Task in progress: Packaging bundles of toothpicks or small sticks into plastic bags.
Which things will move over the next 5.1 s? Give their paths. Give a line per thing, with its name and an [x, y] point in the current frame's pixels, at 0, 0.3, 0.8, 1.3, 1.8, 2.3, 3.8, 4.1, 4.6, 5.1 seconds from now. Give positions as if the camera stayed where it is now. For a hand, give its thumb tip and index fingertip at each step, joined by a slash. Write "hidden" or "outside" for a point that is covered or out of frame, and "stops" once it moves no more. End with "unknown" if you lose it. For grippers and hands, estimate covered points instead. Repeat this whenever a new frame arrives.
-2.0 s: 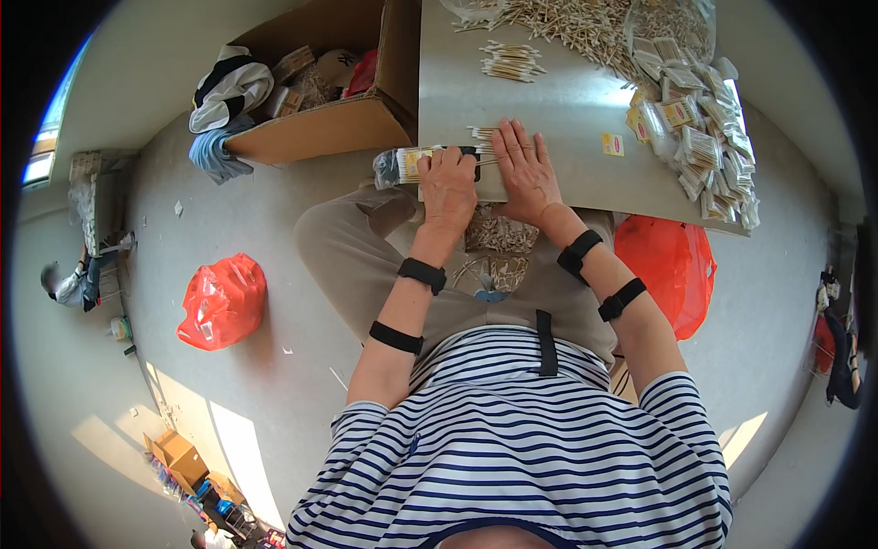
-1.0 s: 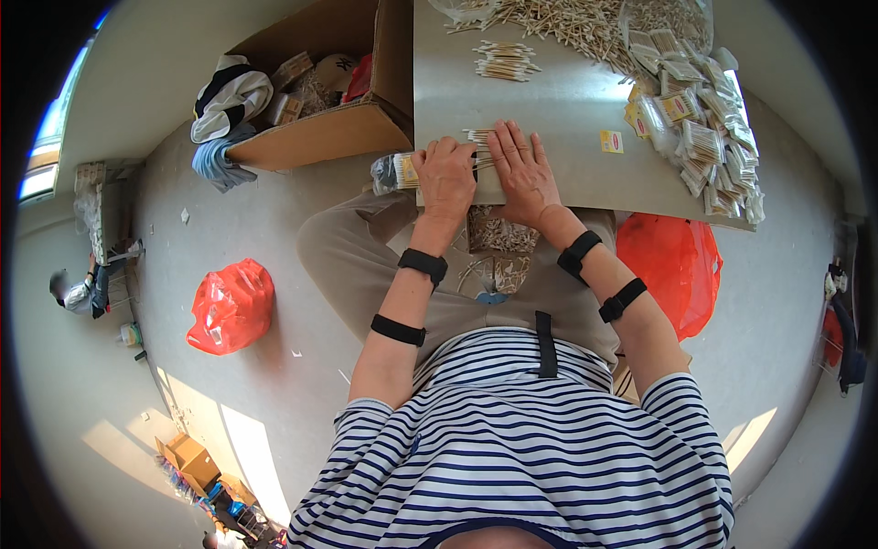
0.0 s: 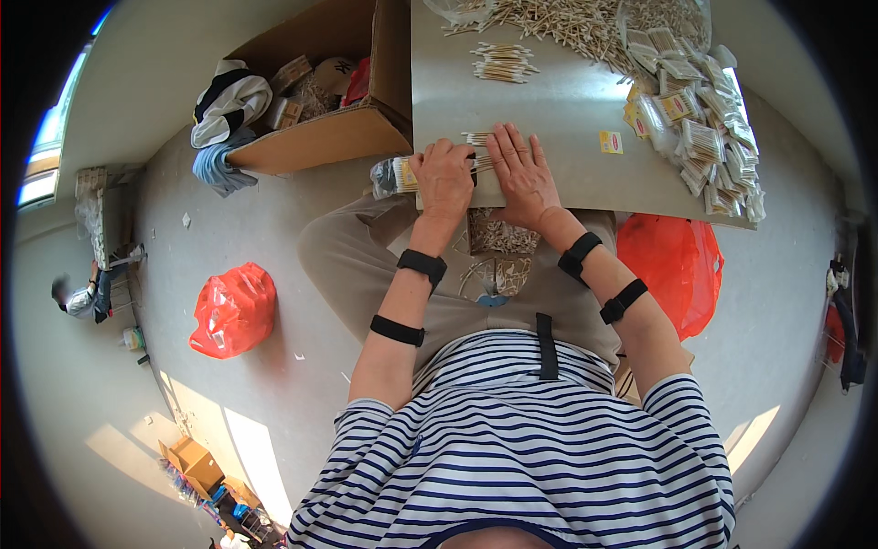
bundle of wooden cotton swabs: [480, 151] [482, 153] [480, 153] [482, 152] [486, 153] stops
left hand: [472, 161]/[474, 154] [475, 145]/[475, 144] [467, 143]/[468, 142] [476, 142]/[477, 142] [482, 155]/[483, 147] stops

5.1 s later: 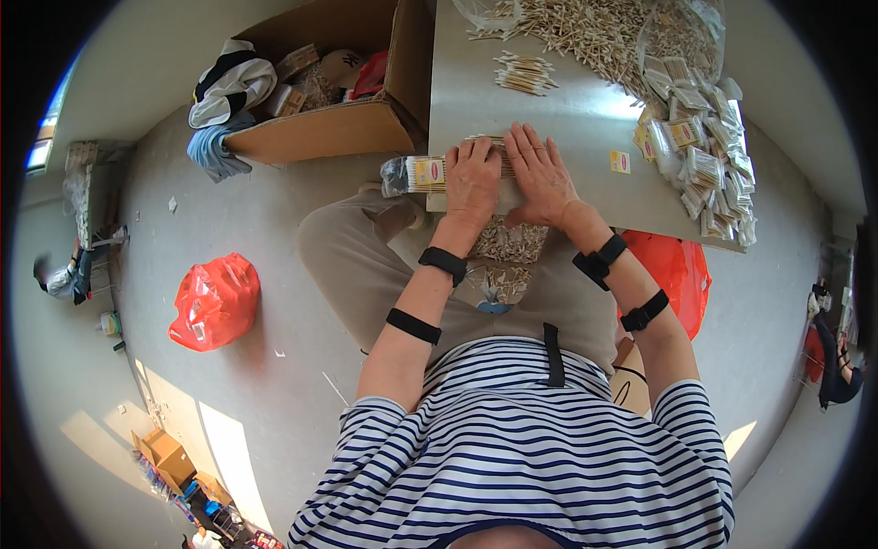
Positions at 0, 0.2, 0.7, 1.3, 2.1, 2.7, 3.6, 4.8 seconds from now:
left hand: [492, 165]/[497, 153] [493, 165]/[498, 154] [479, 162]/[480, 133] [462, 174]/[471, 150] [475, 192]/[480, 184] [481, 179]/[487, 174] [480, 170]/[488, 167] [473, 162]/[484, 156]

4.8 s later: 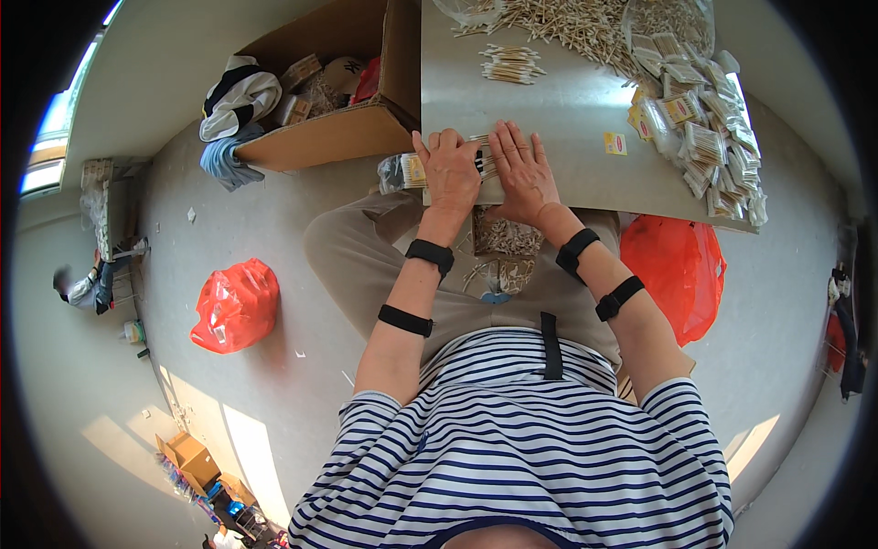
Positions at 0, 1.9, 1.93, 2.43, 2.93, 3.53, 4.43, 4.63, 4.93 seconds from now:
left hand: [467, 155]/[478, 149] [490, 206]/[465, 164] [492, 208]/[465, 163] unknown

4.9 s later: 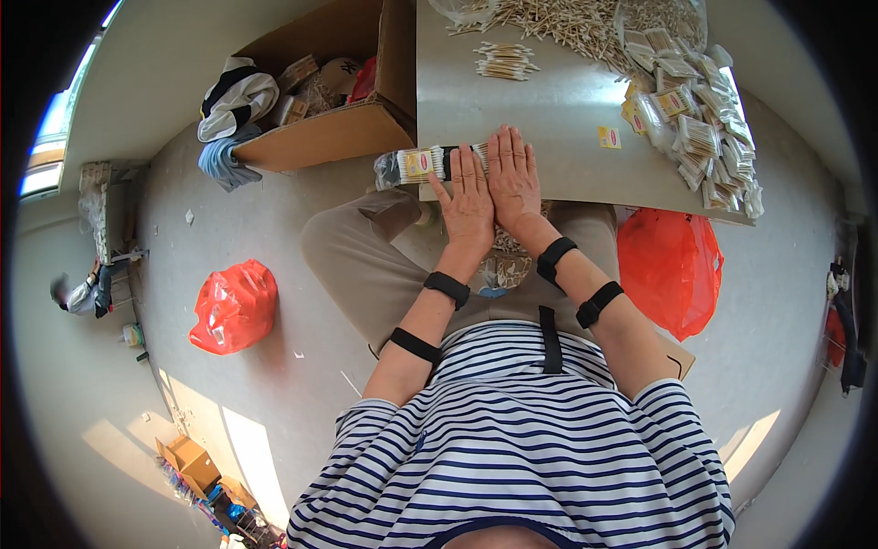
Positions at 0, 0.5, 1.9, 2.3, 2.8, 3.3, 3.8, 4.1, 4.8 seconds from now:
clear plastic bag with yellow label: [410, 166] [410, 166] [410, 166] [410, 166] [410, 166] [410, 166] [414, 167] [428, 167] [433, 165]
bundle of wooden cotton swabs: [483, 159] hidden [494, 160] [496, 159] [502, 159] [497, 159] [479, 162] [470, 165] [451, 164]
left hand: [478, 199]/[470, 155] [476, 192]/[479, 145] [481, 182]/[484, 144] stops
right hand: [488, 175]/[491, 135] [488, 177]/[495, 135] [496, 202]/[503, 141] [500, 187]/[506, 136] [509, 203]/[528, 136] [503, 202]/[518, 132] [480, 209]/[487, 138] [471, 212]/[479, 141] [444, 214]/[455, 140]

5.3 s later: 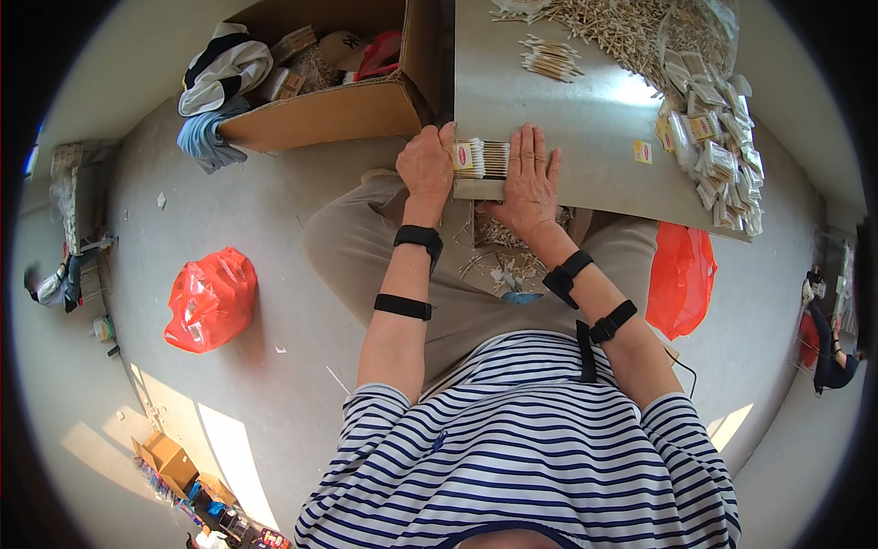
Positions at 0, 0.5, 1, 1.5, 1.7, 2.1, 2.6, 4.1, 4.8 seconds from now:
clear plastic bag with yellow label: [461, 156] [462, 156] [447, 156] [447, 157] [449, 158] [450, 157] [439, 159] [435, 158] [370, 158]
bundle of wooden cotton swabs: [494, 159] [479, 158] [465, 157] [465, 158] [466, 158] [462, 157] [445, 159] [437, 158] [370, 158]
left hand: [453, 124]/[436, 142] [454, 126]/[437, 142] [433, 145]/[434, 153] [439, 145]/[430, 145] [445, 146]/[432, 145] [453, 145]/[439, 143] [457, 147]/[444, 142] [441, 141]/[438, 138] [370, 139]/[372, 135]

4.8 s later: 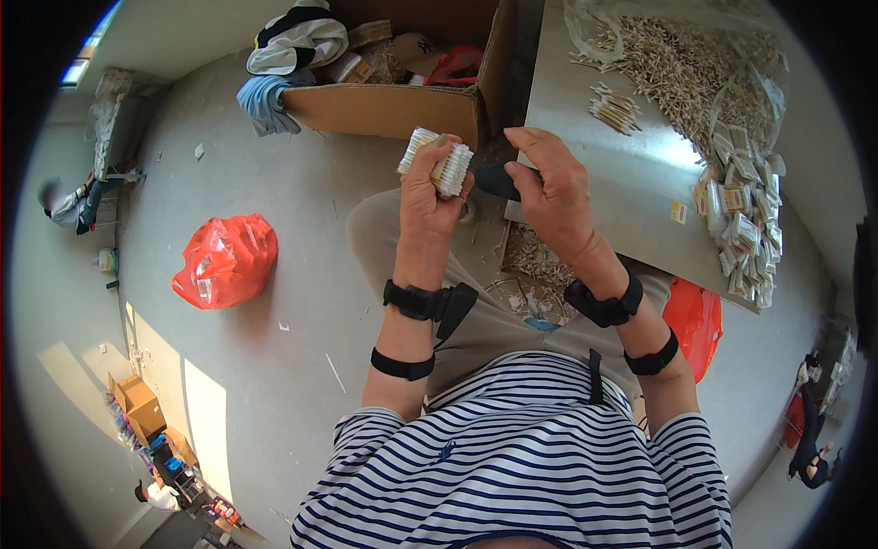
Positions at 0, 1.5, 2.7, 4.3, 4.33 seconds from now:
clear plastic bag with yellow label: [436, 161] [542, 231] [534, 221] [518, 201] [520, 203]
bundle of wooden cotton swabs: [436, 161] [539, 226] [534, 221] [515, 201] [517, 203]
left hand: [442, 143]/[442, 139] [569, 214]/[569, 202] [562, 204]/[560, 190] [517, 166]/[514, 154] [519, 168]/[516, 155]
right hand: [512, 171]/[506, 131] [606, 265]/[613, 255] [609, 267]/[620, 263] [551, 266]/[544, 271] [549, 268]/[542, 272]

